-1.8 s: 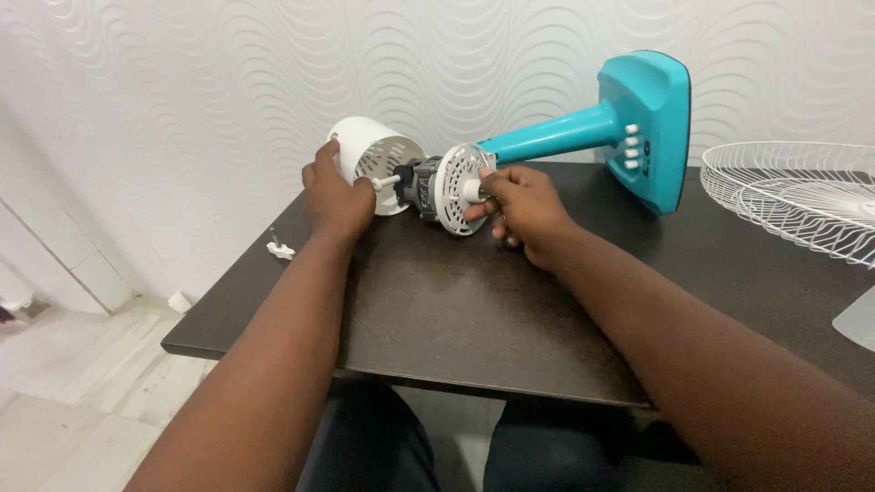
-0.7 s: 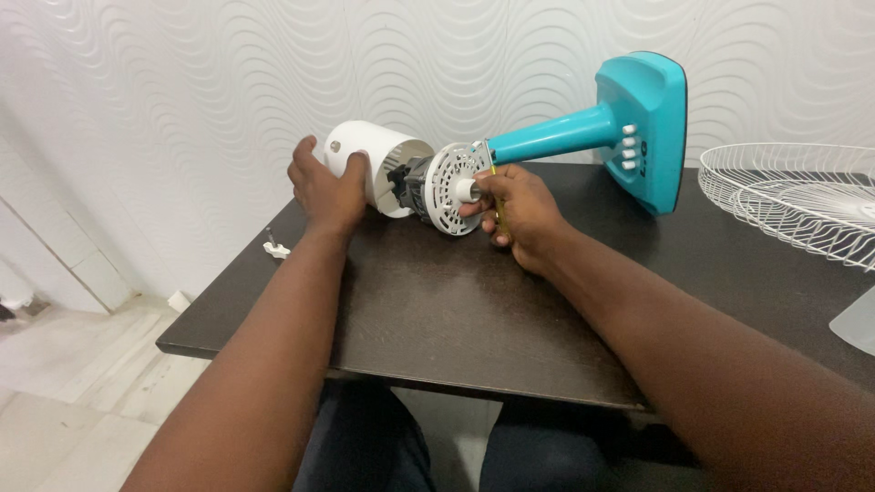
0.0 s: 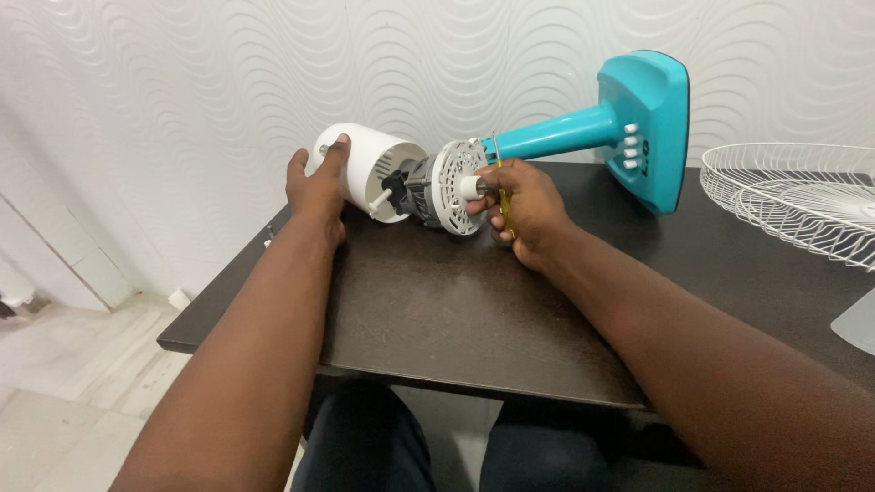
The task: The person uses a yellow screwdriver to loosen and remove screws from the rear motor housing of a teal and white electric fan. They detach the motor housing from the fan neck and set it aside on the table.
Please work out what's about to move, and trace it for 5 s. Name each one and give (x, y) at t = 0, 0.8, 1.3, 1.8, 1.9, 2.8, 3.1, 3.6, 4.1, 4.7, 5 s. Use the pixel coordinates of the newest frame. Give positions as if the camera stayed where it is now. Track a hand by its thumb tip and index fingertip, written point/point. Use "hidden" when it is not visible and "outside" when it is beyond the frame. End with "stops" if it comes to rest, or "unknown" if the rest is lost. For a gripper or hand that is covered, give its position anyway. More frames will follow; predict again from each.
white plastic motor cover: (369, 164) (368, 165) (369, 167) (365, 166) (365, 166) (384, 168) (394, 170) (403, 170) (392, 170) (405, 173) (399, 170)
fan motor with white vented plate: (446, 189) (448, 190) (452, 190) (458, 191) (459, 185) (456, 179) (459, 179) (467, 178) (461, 178) (463, 179) (456, 177)
yellow screwdriver: (503, 194) (508, 191) (515, 188) (523, 188) (524, 188) (508, 195) (508, 195) (511, 197) (510, 197) (509, 195) (500, 191)
left hand: (345, 142)/(303, 154) (333, 150)/(297, 144) (347, 136)/(307, 140) (339, 141)/(299, 141) (339, 142)/(301, 141) (324, 142)/(330, 150) (339, 137)/(353, 153) (346, 136)/(358, 152) (333, 130)/(351, 160) (355, 128)/(364, 165) (351, 129)/(364, 166)
right hand: (492, 174)/(480, 176) (498, 167)/(482, 176) (506, 167)/(487, 173) (518, 167)/(499, 175) (516, 165)/(499, 173) (496, 167)/(477, 170) (495, 167)/(476, 169) (501, 169)/(483, 172) (498, 168)/(483, 171) (496, 166)/(480, 169) (485, 166)/(466, 166)

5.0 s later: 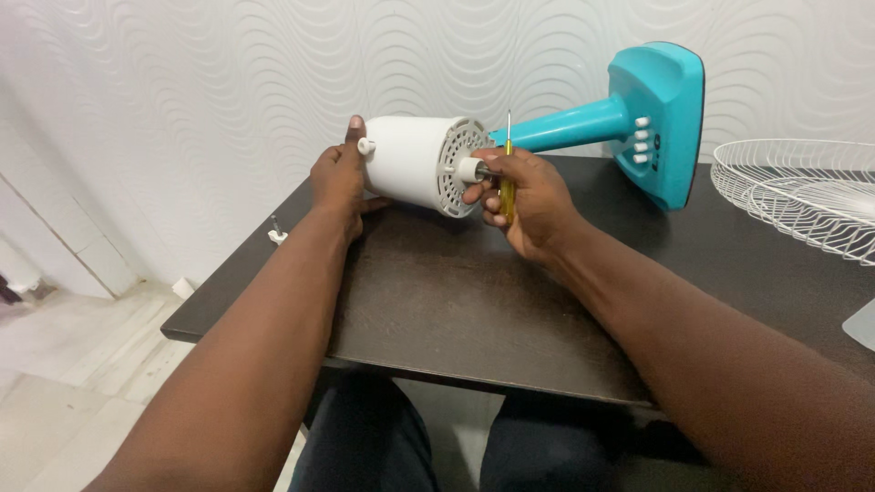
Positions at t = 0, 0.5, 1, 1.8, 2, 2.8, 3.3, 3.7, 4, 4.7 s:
white plastic motor cover: (405, 160) (407, 158) (417, 155) (420, 157) (412, 164) (420, 162) (432, 162) (441, 165) stops
fan motor with white vented plate: (462, 168) (465, 168) (477, 159) (477, 159) (466, 161) (473, 159) (481, 156) (486, 158) (488, 158) (494, 158)
yellow screwdriver: (507, 183) (506, 182) (520, 174) (525, 148) (513, 145) (525, 148) (535, 145) (535, 152) (534, 161) (536, 170)
left hand: (356, 117)/(369, 155) (342, 117)/(363, 140) (360, 118)/(382, 140) (368, 129)/(367, 129) (371, 114)/(398, 129) (419, 153)/(384, 116) (461, 186)/(416, 109) (468, 187)/(440, 106) (470, 186)/(440, 114) (471, 189)/(446, 112)
right hand: (492, 157)/(473, 156) (491, 157)/(477, 156) (500, 143)/(492, 151) (483, 155)/(489, 150) (469, 162)/(481, 153) (481, 148)/(488, 151) (493, 153)/(503, 153) (498, 145)/(506, 154) (505, 148)/(511, 148) (522, 142)/(513, 154)

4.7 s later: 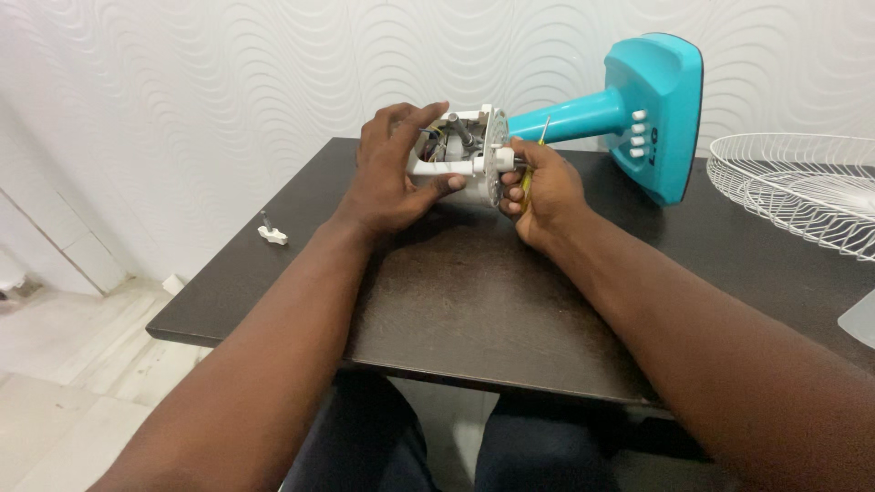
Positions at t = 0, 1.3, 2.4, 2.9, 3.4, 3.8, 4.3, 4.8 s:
white plastic motor cover: (442, 163) (459, 167) (472, 157) (466, 157) (457, 150) (435, 152) (450, 162) (466, 174)
fan motor with white vented plate: (489, 154) (501, 158) (508, 155) (505, 152) (496, 149) (474, 127) (475, 116) (476, 109)
yellow screwdriver: (532, 167) (543, 161) (562, 134) (562, 127) (551, 130) (523, 127) (533, 127) (540, 124)
left hand: (467, 186)/(442, 107) (490, 192)/(465, 106) (480, 169)/(470, 98) (487, 195)/(472, 109) (480, 201)/(448, 111) (466, 193)/(426, 104) (478, 171)/(433, 98) (472, 160)/(414, 75)
right hand: (518, 138)/(509, 151) (531, 143)/(521, 151) (543, 145)/(526, 149) (539, 136)/(527, 139) (506, 127)/(514, 138) (471, 135)/(495, 124) (478, 127)/(518, 85) (497, 117)/(495, 114)

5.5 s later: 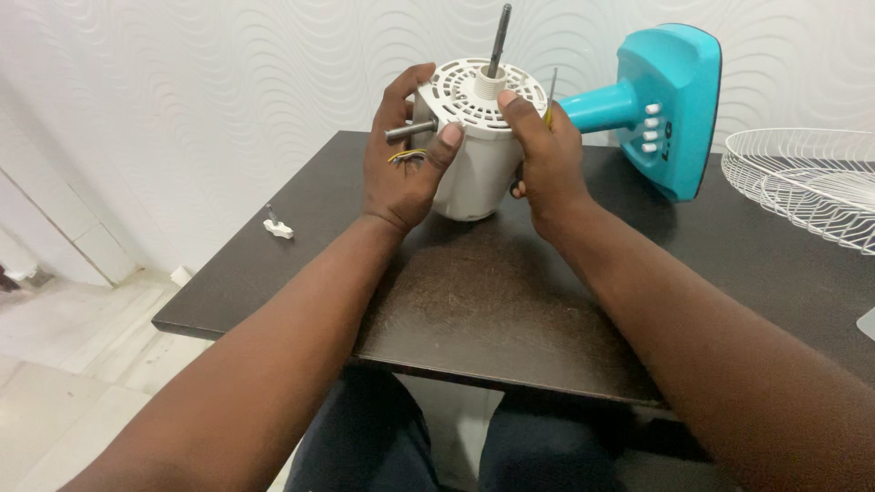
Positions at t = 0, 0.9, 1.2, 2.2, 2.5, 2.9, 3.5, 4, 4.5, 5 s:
white plastic motor cover: (473, 164) (464, 162) (458, 161) (469, 155) (473, 152) (468, 153) (464, 153) (459, 154) stops
fan motor with white vented plate: (483, 96) (474, 95) (466, 91) (473, 86) (473, 84) (468, 84) (469, 84) (460, 90) (460, 87) (466, 83)
yellow screwdriver: (550, 111) (537, 111) (529, 119) (508, 128) (508, 133) (511, 129) (510, 130) (508, 133) (496, 134) (506, 129)
left hand: (456, 135)/(425, 71) (424, 97)/(428, 76) (419, 97)/(419, 81) (456, 146)/(451, 94) (485, 139)/(477, 100) (502, 128)/(488, 102) (507, 126)/(491, 93) (499, 144)/(445, 81) (495, 147)/(428, 84) (499, 157)/(436, 79)
right hand: (510, 96)/(502, 109) (494, 98)/(502, 112) (486, 97)/(513, 83) (454, 142)/(500, 75) (467, 136)/(501, 76) (491, 124)/(517, 56) (488, 124)/(510, 67) (482, 137)/(495, 83) (498, 144)/(467, 95) (486, 145)/(474, 94)

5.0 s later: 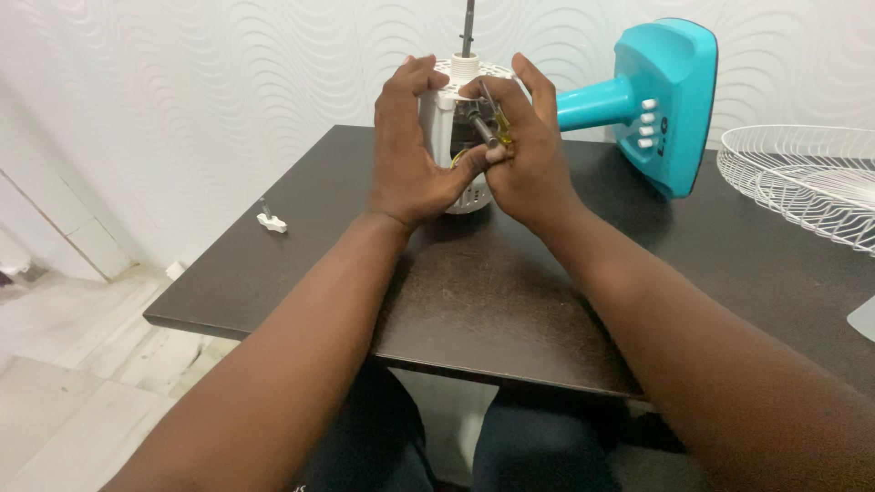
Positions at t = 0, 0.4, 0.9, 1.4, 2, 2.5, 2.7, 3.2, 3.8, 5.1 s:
white plastic motor cover: (453, 149) (454, 154) (453, 154) (454, 158) (448, 159) (439, 159) (442, 159) (445, 146) (425, 135) (442, 136)
fan motor with white vented plate: (462, 79) (459, 83) (455, 82) (457, 85) (448, 90) (440, 97) (441, 94) (460, 87) (467, 127) (485, 148)
yellow screwdriver: (502, 126) (526, 117) (533, 114) (541, 107) (526, 125) (522, 132) (523, 128) (534, 123) (512, 143) (529, 140)
left hand: (495, 154)/(431, 75) (435, 100)/(400, 72) (439, 100)/(407, 70) (436, 100)/(397, 74) (400, 101)/(396, 72) (400, 113)/(404, 66) (404, 108)/(399, 58) (418, 94)/(403, 68) (401, 97)/(388, 97) (415, 119)/(397, 96)
right hand: (482, 142)/(470, 90) (479, 133)/(486, 90) (485, 137)/(486, 90) (489, 134)/(499, 88) (456, 161)/(490, 87) (448, 177)/(478, 100) (452, 164)/(482, 97) (469, 144)/(499, 107) (454, 170)/(491, 139) (509, 145)/(493, 173)

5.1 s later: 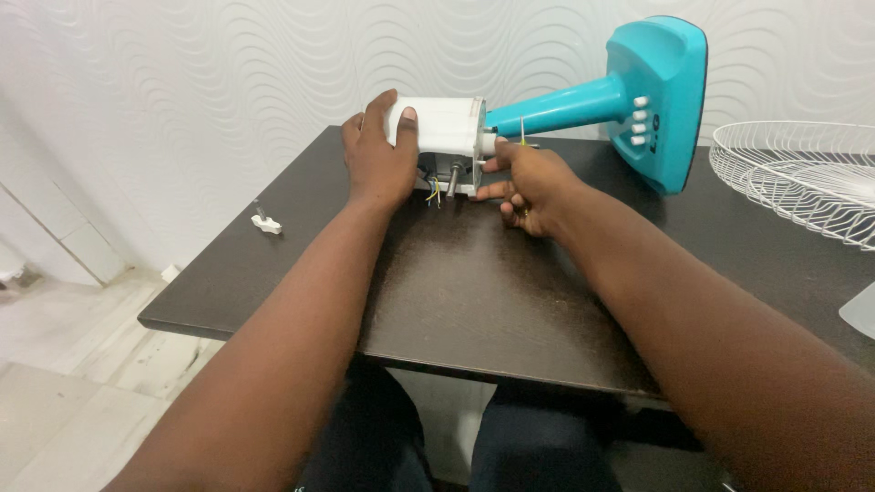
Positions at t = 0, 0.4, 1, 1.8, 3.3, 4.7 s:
white plastic motor cover: (435, 134) (423, 135) stops
yellow screwdriver: (522, 137) (543, 125) (525, 137) stops
left hand: (408, 117)/(389, 94) (391, 117)/(370, 99) (358, 133)/(346, 138) (426, 197)/(412, 184) (409, 176)/(398, 186) (400, 175)/(393, 178)
right hand: (502, 142)/(487, 170) (508, 141)/(536, 148) (492, 159)/(505, 155) (492, 158)/(499, 164) (492, 154)/(500, 166) (493, 151)/(499, 166)

